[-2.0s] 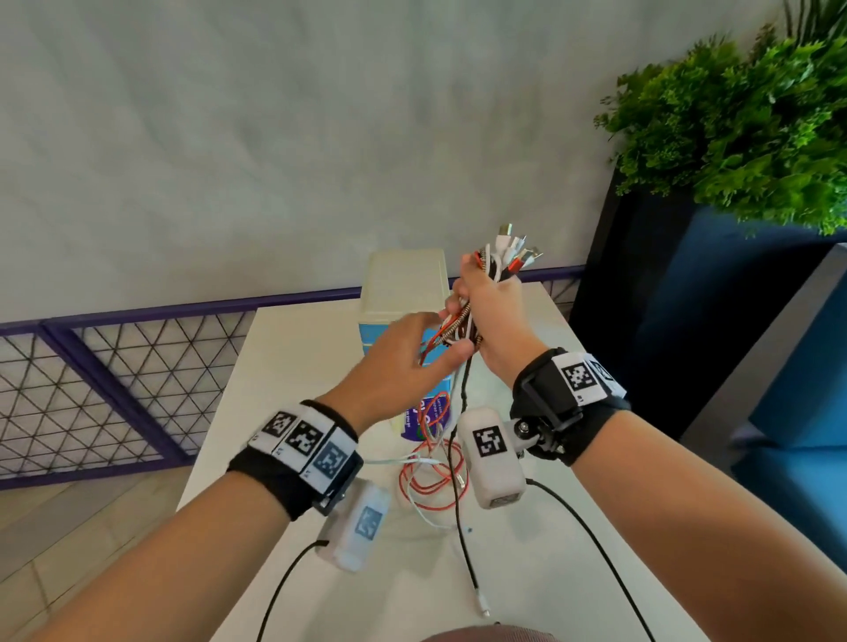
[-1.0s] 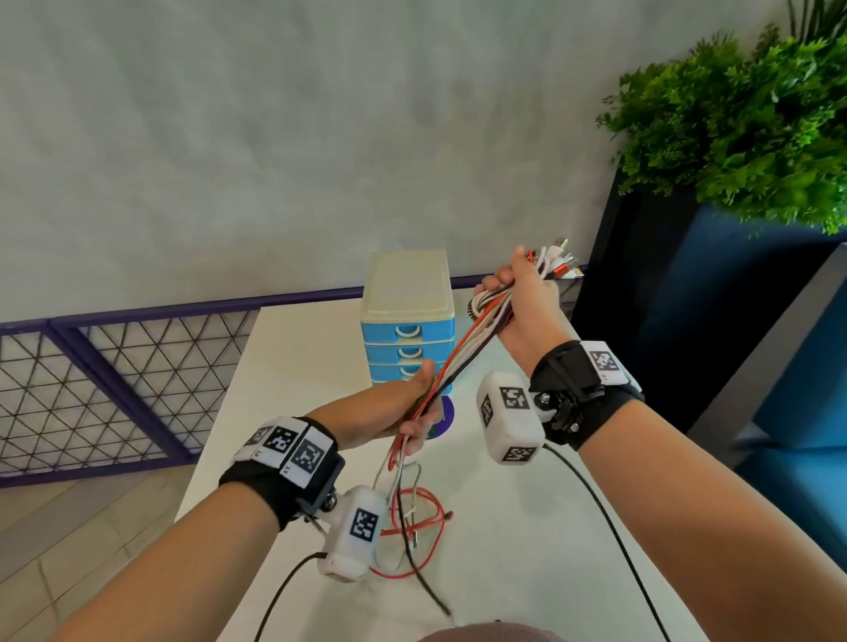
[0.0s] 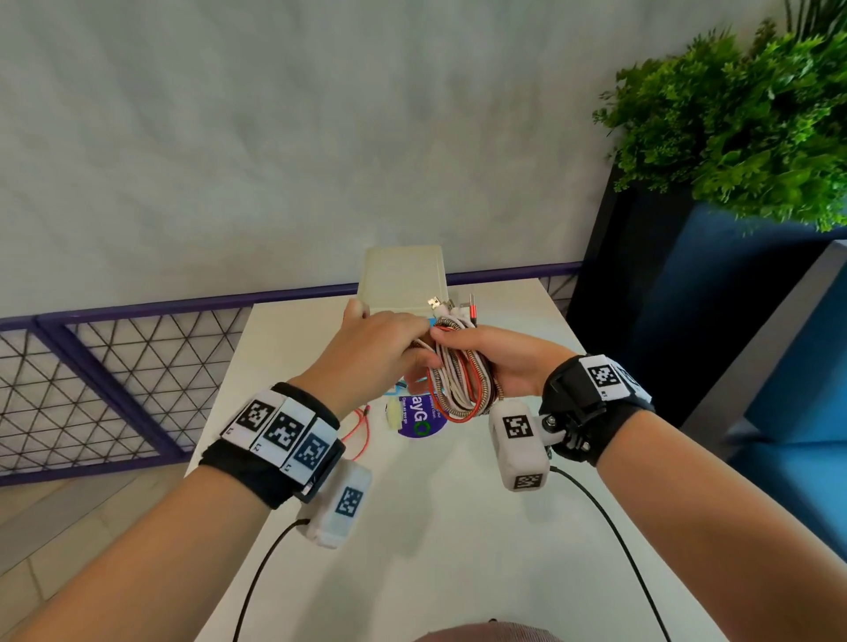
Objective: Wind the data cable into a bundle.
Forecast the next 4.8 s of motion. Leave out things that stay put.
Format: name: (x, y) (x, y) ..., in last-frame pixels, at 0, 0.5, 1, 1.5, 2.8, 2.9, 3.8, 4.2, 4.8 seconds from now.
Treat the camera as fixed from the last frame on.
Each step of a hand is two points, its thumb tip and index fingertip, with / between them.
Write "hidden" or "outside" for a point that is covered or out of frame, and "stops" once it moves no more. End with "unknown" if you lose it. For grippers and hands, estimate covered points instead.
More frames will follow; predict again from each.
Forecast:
bundle of red, white and black data cables: (458, 371) (452, 377) (499, 341) (477, 361) (486, 350) (490, 344) (487, 362) (482, 362) (467, 359)
left hand: (445, 348)/(424, 345) (420, 361)/(415, 327) (364, 353)/(364, 365) (428, 385)/(403, 303) (351, 389)/(363, 389) (342, 416)/(353, 417) (430, 348)/(413, 378) (408, 350)/(399, 389) (449, 348)/(442, 370)
right hand: (427, 337)/(409, 356) (413, 344)/(420, 361) (471, 319)/(473, 327) (436, 341)/(439, 352) (441, 333)/(442, 334) (446, 322)/(445, 321) (441, 353)/(435, 357) (439, 350)/(432, 351) (458, 293)/(422, 348)

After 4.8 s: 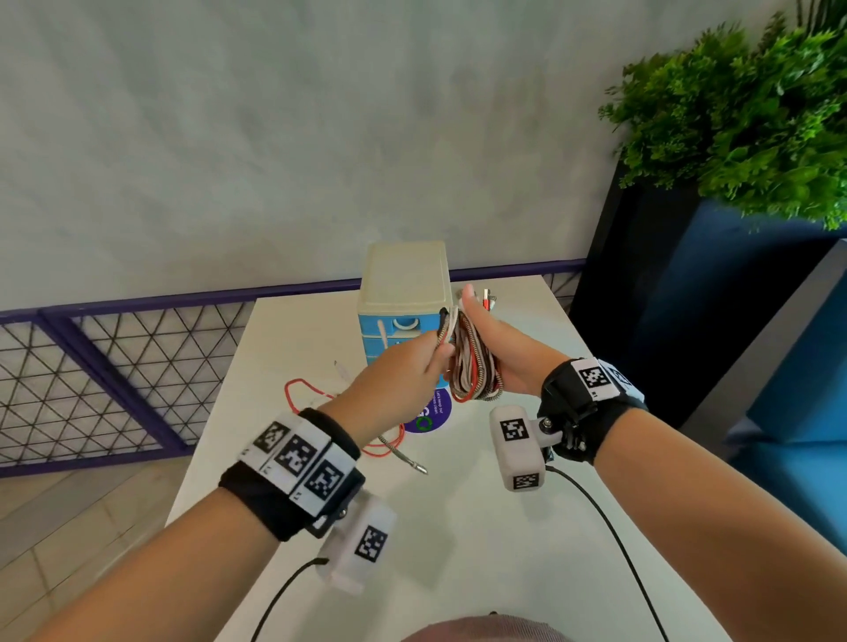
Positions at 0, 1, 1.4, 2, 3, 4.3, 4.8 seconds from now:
bundle of red, white and black data cables: (470, 355) (481, 338) (475, 337) (494, 334) (483, 313) (489, 346) (461, 382)
left hand: (452, 343)/(445, 365) (468, 376)/(456, 377) (468, 400)/(457, 411) (448, 425)/(450, 427) (459, 335)/(447, 323) (419, 371)/(400, 380) (450, 386)/(423, 342)
right hand: (462, 288)/(425, 343) (452, 309)/(451, 328) (464, 292)/(465, 300) (485, 285)/(501, 295) (472, 271)/(476, 277) (454, 323)/(462, 336) (420, 354)/(408, 365)

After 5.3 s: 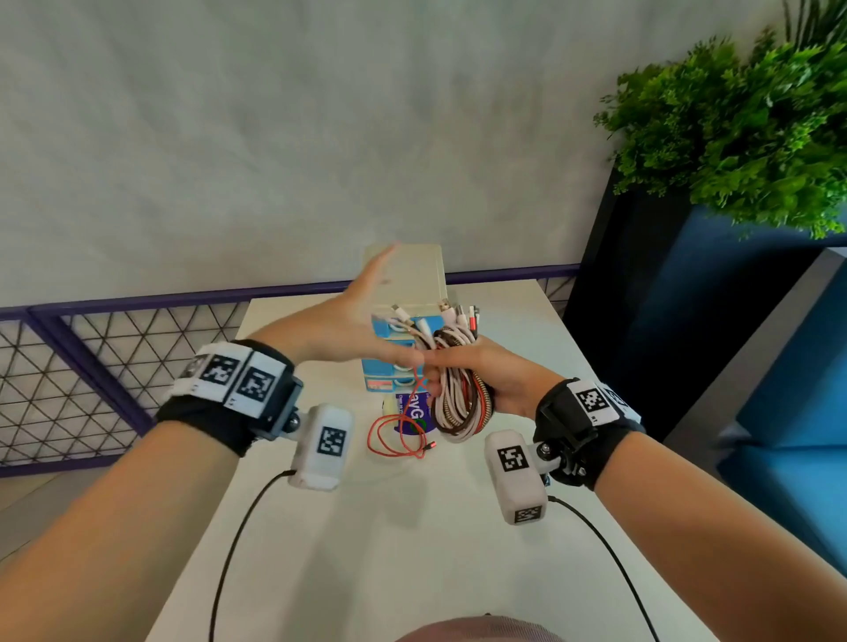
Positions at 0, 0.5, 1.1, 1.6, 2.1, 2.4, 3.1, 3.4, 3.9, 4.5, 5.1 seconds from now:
bundle of red, white and black data cables: (457, 381) (472, 367) (473, 363) (467, 363) (463, 353) (488, 328) (490, 320) (482, 325) (466, 357) (488, 353) (465, 366)
left hand: (424, 362)/(404, 248) (400, 329)/(431, 360) (401, 314)/(411, 342) (460, 350)/(464, 349) (448, 357)/(444, 383) (418, 421)/(411, 448) (440, 368)/(452, 406) (431, 394)/(423, 417) (432, 361)/(419, 336) (382, 332)/(385, 351) (465, 348)/(462, 365)
right hand: (420, 355)/(421, 362) (440, 333)/(440, 335) (444, 318)/(448, 343) (441, 303)/(416, 339) (443, 340)/(440, 340) (481, 304)/(481, 305) (475, 292)/(473, 294) (466, 299)/(460, 304) (435, 343)/(427, 333) (456, 326)/(459, 342) (429, 316)/(412, 338)

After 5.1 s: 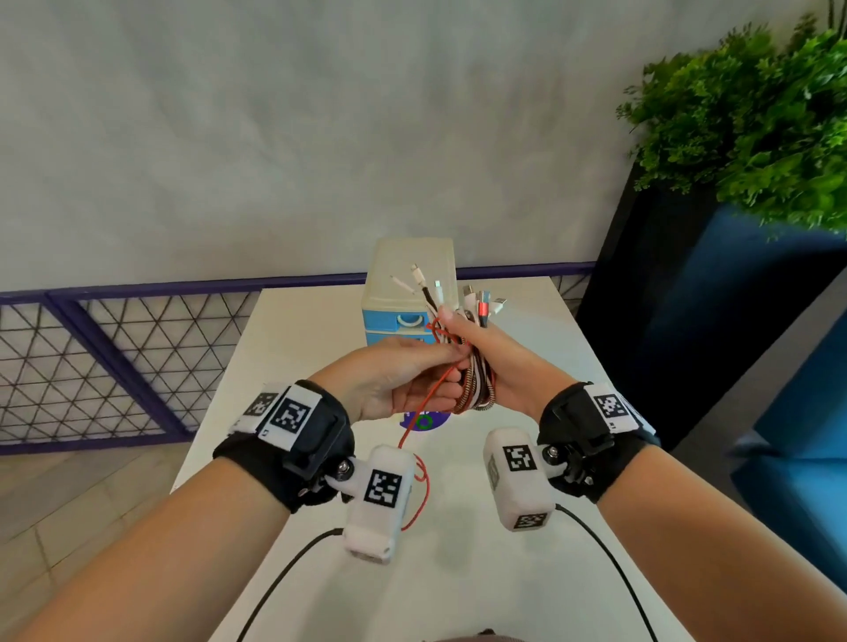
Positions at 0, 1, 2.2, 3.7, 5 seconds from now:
bundle of red, white and black data cables: (472, 365) (463, 373) (448, 358) (452, 343) (436, 392)
left hand: (473, 347)/(469, 364) (414, 424)/(405, 427) (396, 369)/(410, 374) (409, 422)/(419, 448) (405, 368)/(391, 375)
right hand: (437, 313)/(418, 334) (432, 356)/(428, 344) (423, 325)/(428, 328) (443, 307)/(441, 315) (408, 374)/(402, 367)

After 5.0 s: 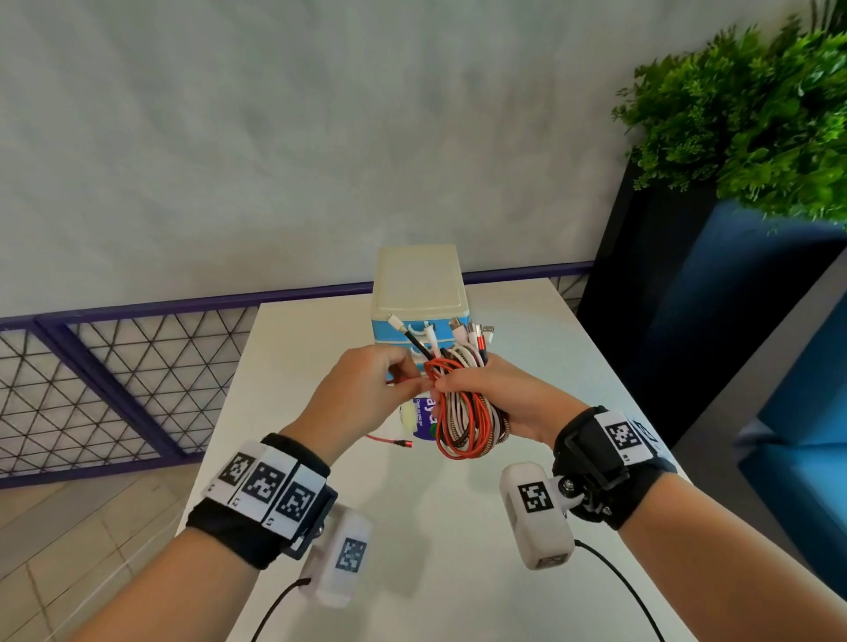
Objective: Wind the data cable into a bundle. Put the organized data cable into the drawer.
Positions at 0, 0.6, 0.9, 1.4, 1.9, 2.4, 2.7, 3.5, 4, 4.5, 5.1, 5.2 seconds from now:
bundle of red, white and black data cables: (463, 402) (475, 385) (472, 386) (468, 391) (477, 384) (471, 393) (466, 397) (490, 371) (458, 406) (454, 431) (467, 440) (469, 436)
left hand: (430, 379)/(415, 387) (411, 376)/(425, 397) (409, 365)/(429, 384) (410, 395)/(429, 415) (427, 380)/(445, 388) (472, 389)/(471, 397) (475, 394)/(473, 400) (409, 414)/(415, 428) (437, 378)/(429, 365) (406, 415)/(465, 353) (432, 415)/(440, 393) (427, 416)/(432, 398)
right hand: (434, 385)/(426, 378) (449, 365)/(454, 352) (445, 362)/(447, 352) (441, 370)/(435, 361) (457, 364)/(465, 348) (454, 335)/(433, 356) (434, 380)/(430, 367) (460, 355)/(461, 339) (429, 398)/(417, 375) (417, 419)/(405, 393) (418, 439)/(419, 433) (420, 435)/(423, 424)

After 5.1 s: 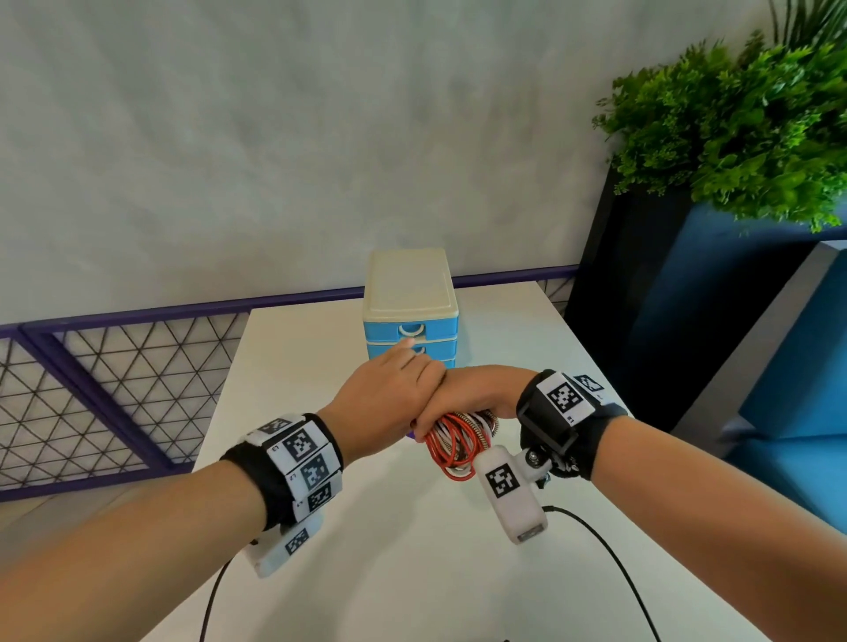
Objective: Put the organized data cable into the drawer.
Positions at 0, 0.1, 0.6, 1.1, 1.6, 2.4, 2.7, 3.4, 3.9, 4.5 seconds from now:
bundle of red, white and black data cables: (458, 434) (460, 430) (423, 417) (415, 407) (403, 356) (418, 378) (428, 416) (457, 330) (455, 287) (434, 368)
blue plastic drawer: (412, 330) (412, 330) (412, 330) (412, 330) (416, 315) (418, 331) (424, 352) (423, 377) (421, 370) (426, 387)
left hand: (424, 410)/(432, 389) (419, 412)/(424, 394) (414, 444)/(416, 431) (422, 429)/(424, 411) (385, 320)/(396, 311) (387, 303)/(393, 319) (390, 343)/(395, 331) (394, 417)/(374, 417) (406, 436)/(378, 427) (408, 453)/(390, 447)
right hand: (410, 433)/(411, 428) (412, 429)/(415, 419) (444, 449)/(434, 387) (425, 418)/(422, 397) (422, 357)/(410, 325) (436, 397)/(434, 379) (446, 430)/(442, 410) (463, 358)/(458, 346) (455, 319)/(456, 305) (472, 377)/(471, 371)

